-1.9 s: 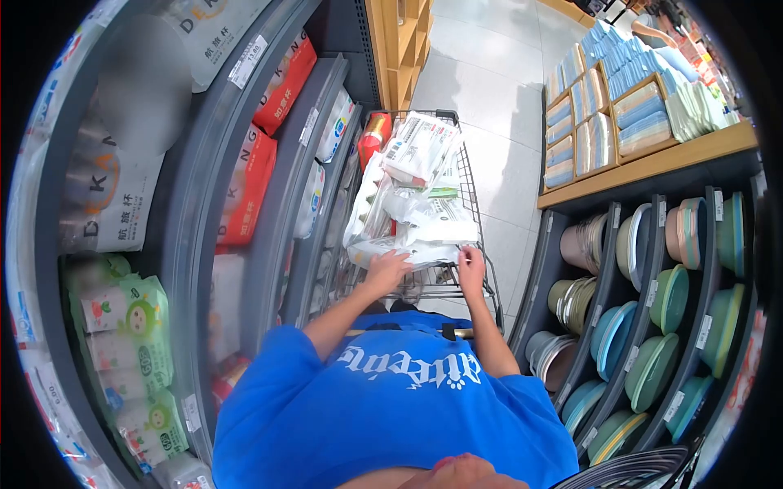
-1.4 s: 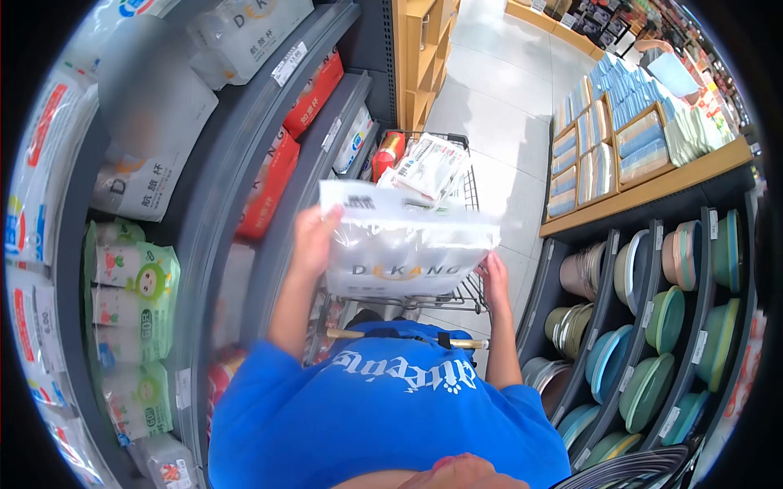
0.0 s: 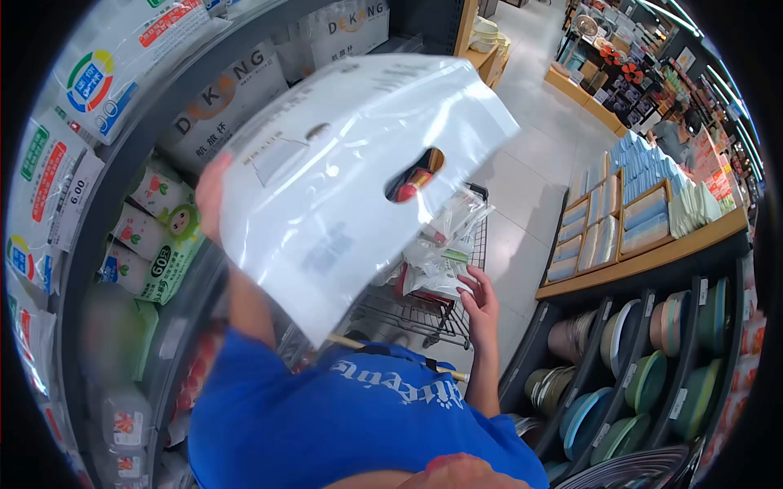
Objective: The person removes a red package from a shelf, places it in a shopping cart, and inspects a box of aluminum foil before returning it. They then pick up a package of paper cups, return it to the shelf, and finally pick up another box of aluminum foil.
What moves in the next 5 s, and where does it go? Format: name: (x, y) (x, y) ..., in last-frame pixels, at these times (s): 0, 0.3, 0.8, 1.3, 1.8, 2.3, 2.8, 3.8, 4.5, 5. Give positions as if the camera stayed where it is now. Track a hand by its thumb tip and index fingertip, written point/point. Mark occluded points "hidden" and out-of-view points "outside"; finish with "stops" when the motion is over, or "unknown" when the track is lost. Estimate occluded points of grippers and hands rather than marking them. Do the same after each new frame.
wire shopping cart with yellow handle: (426, 276) (426, 276) (426, 276) (426, 276) (426, 276) (424, 272) (420, 277) (372, 324) (369, 348) (364, 378)
white DEKANG pack of clear plastic cups: (349, 177) (240, 104) (241, 106) (241, 104) (243, 104) (243, 118) stops
left hand: (263, 181)/(238, 166) (231, 146)/(180, 148) (207, 136)/(157, 138) (208, 138)/(161, 132) (237, 148)/(183, 144) (402, 298)/(406, 285) (368, 322)/(371, 313) (307, 380)/(310, 368) (301, 401)/(302, 396) (295, 433)/(297, 423)
right hand: (463, 293)/(471, 269) (464, 305)/(468, 285) (455, 305)/(460, 287) (447, 303)/(452, 287) (437, 323)/(443, 303) (437, 334)/(442, 323) (440, 339)/(445, 333) (381, 397)/(394, 394) (412, 438)/(420, 435) (396, 459)/(410, 454)

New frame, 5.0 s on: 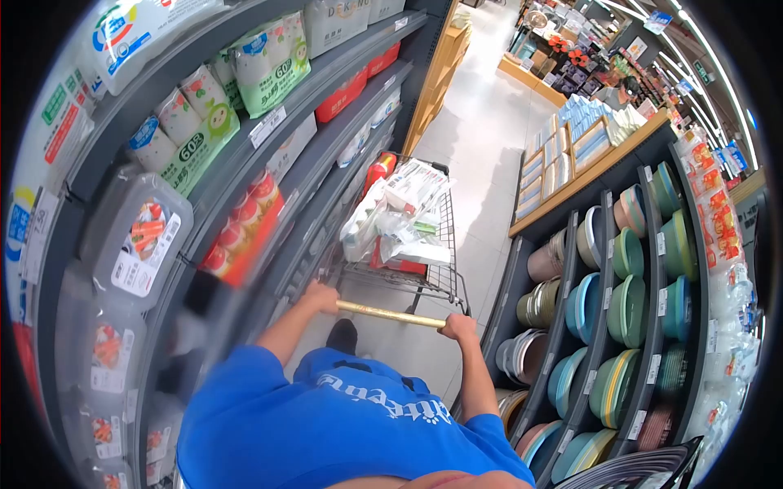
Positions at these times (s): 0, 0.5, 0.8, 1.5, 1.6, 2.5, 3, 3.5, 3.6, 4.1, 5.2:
wire shopping cart with yellow handle: (400, 236) (390, 264) (381, 278) (352, 322) (346, 331) (327, 368) (320, 383) (309, 395) (308, 399) (298, 416) (297, 438)
left hand: (332, 314)/(332, 306) (317, 346)/(319, 337) (312, 366)/(314, 354) (279, 405)/(282, 394) (275, 414)/(278, 400) (257, 443)/(263, 426) (252, 456)/(258, 442) (246, 469)/(250, 453) (243, 471)/(247, 456) (234, 485)/(238, 471) outside
right hand: (439, 331)/(450, 326) (427, 367)/(437, 362) (421, 388)/(431, 384) (392, 436)/(400, 428) (383, 444)/(393, 435) (360, 463)/(363, 457) (347, 482)/(356, 473) outside/(348, 487) outside outside outside

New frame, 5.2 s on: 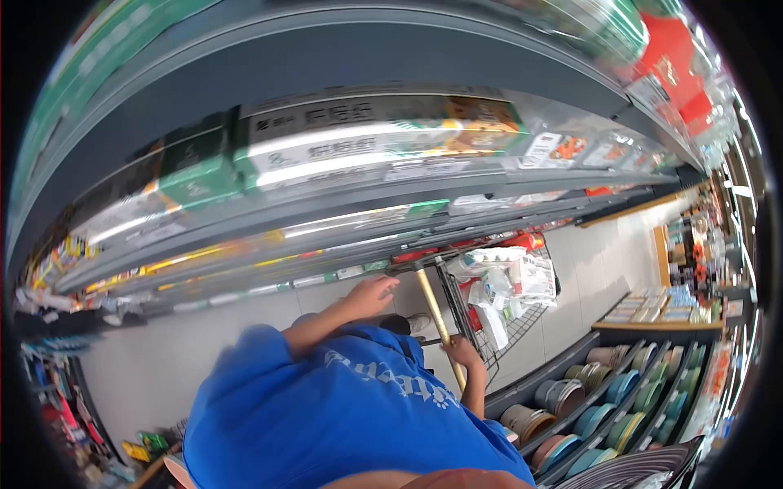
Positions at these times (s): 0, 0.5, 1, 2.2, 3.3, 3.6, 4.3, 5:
wire shopping cart with yellow handle: (495, 300) (498, 295) (498, 295) (498, 295) (498, 295) (498, 295) (514, 297) (533, 291)
long white and green box of aluminum foil: (367, 220) (367, 220) (371, 219) (509, 306) (480, 327) (505, 309) stops
left hand: (390, 297)/(398, 282) (327, 266)/(285, 229) (353, 268)/(324, 228) (438, 294)/(442, 279) (448, 293)/(448, 280) (438, 295)/(450, 276) (445, 289)/(448, 287) (480, 301)/(489, 293)
right hand: (440, 347)/(449, 345) (445, 211)/(462, 191) (459, 185)/(459, 179) (514, 339)/(516, 338) (482, 351)/(488, 354) (500, 376)/(508, 376) (498, 387)/(500, 388) (527, 373)/(533, 371)

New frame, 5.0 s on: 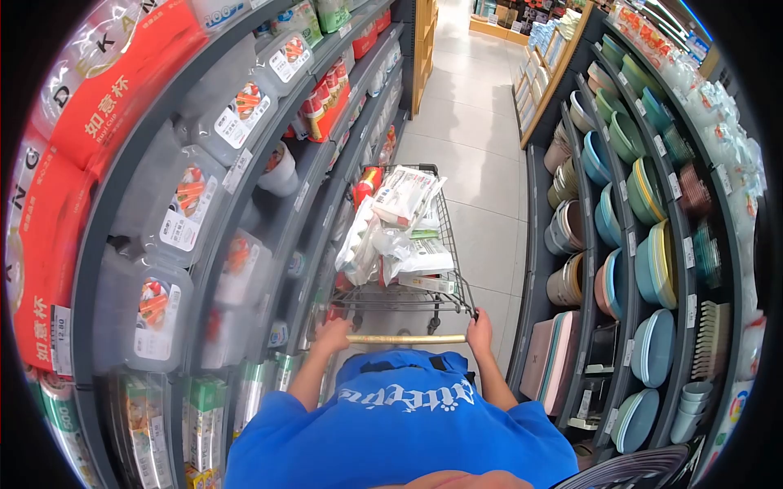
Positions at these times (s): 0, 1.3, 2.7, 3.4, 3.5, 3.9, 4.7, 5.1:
wire shopping cart with yellow handle: (398, 248) (389, 104) (410, 170) (415, 157) (417, 156) (419, 157) (419, 145) (422, 139)
left hand: (346, 345)/(349, 325) (278, 115)/(284, 92) (348, 205)/(344, 199) (357, 183)/(352, 176) (357, 181)/(353, 172) (366, 177)/(358, 165) (370, 161)/(363, 150) (375, 153)/(369, 142)
right hand: (472, 319)/(476, 308) (498, 145)/(504, 108) (487, 221)/(491, 226) (481, 195)/(485, 202) (482, 194)/(486, 200) (484, 196)/(487, 201) (475, 159)/(480, 163) (476, 147)/(481, 150)

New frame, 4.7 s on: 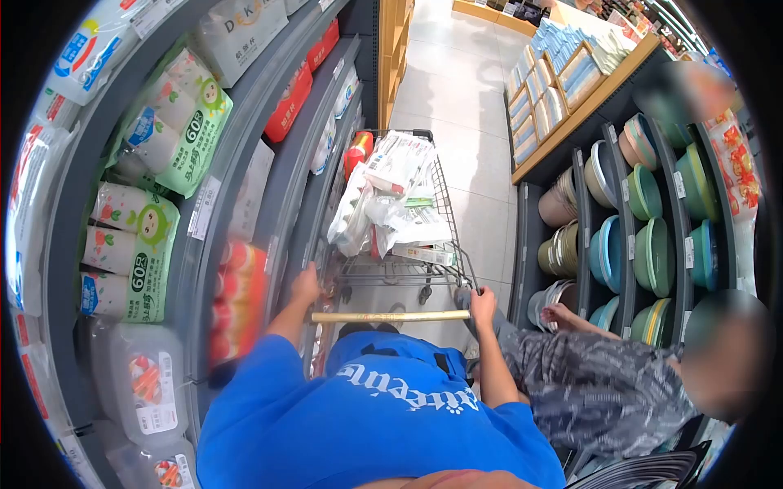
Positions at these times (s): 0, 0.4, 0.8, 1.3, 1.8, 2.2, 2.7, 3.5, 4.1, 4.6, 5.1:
wire shopping cart with yellow handle: (394, 220) (399, 205) (404, 190) (403, 177) (406, 162) (412, 155) (416, 156) (413, 148) stops
pack of multicolored paper cups: (350, 210) (350, 210) (350, 210) (350, 210) (350, 210) (369, 136) (369, 137) (413, 63) (442, 180) (411, 189) (419, 204)
left hand: (323, 292)/(311, 271) (329, 274)/(317, 253) (334, 251)/(326, 233) (333, 229)/(328, 214) (339, 199)/(331, 183) (359, 165)/(343, 157) (355, 162)/(351, 164) (378, 70)/(377, 74) (377, 100)/(367, 89) (365, 220)/(369, 213) (372, 232)/(352, 216)
right hand: (474, 291)/(480, 290) (479, 270)/(485, 270) (481, 254)/(490, 251) (481, 238)/(485, 240) (482, 220)/(491, 222) (492, 209)/(494, 213) (489, 213)/(492, 218) (477, 157)/(478, 161) (446, 147)/(426, 160) (478, 167)/(474, 157) (504, 188)/(489, 169)

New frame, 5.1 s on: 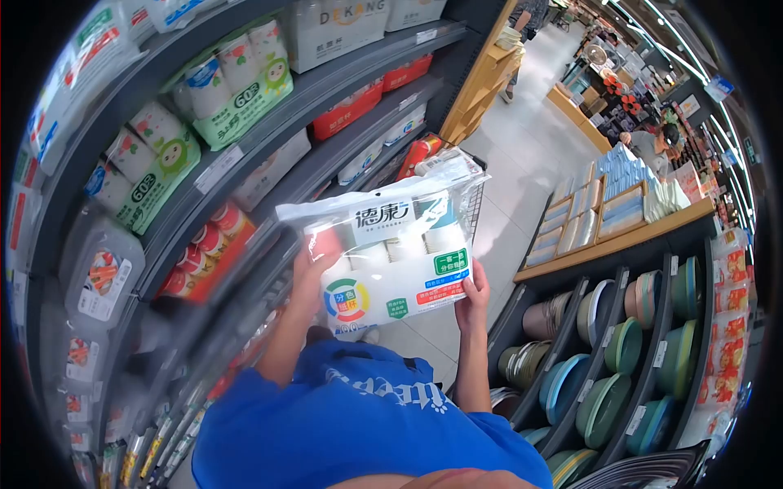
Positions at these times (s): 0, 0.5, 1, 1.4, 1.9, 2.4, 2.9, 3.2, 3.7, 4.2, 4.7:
pack of multicolored paper cups: (385, 254) (313, 257) (286, 275) (302, 264) (345, 257) (355, 243) (296, 284) (281, 280) (277, 272) stops
left hand: (334, 255)/(330, 235) (234, 278)/(228, 261) (216, 312)/(201, 295) (228, 293)/(213, 279) (267, 275)/(253, 248) (300, 251)/(282, 233) (267, 311)/(253, 304) (241, 306)/(226, 295) (242, 295)/(238, 297) stops
right hand: (467, 277)/(467, 256) (352, 262)/(353, 240) (293, 289)/(288, 254) (298, 255)/(307, 228) (339, 247)/(354, 217) (369, 203)/(369, 180) (294, 247)/(285, 227) (287, 251)/(279, 231) (274, 245)/(271, 234) stops

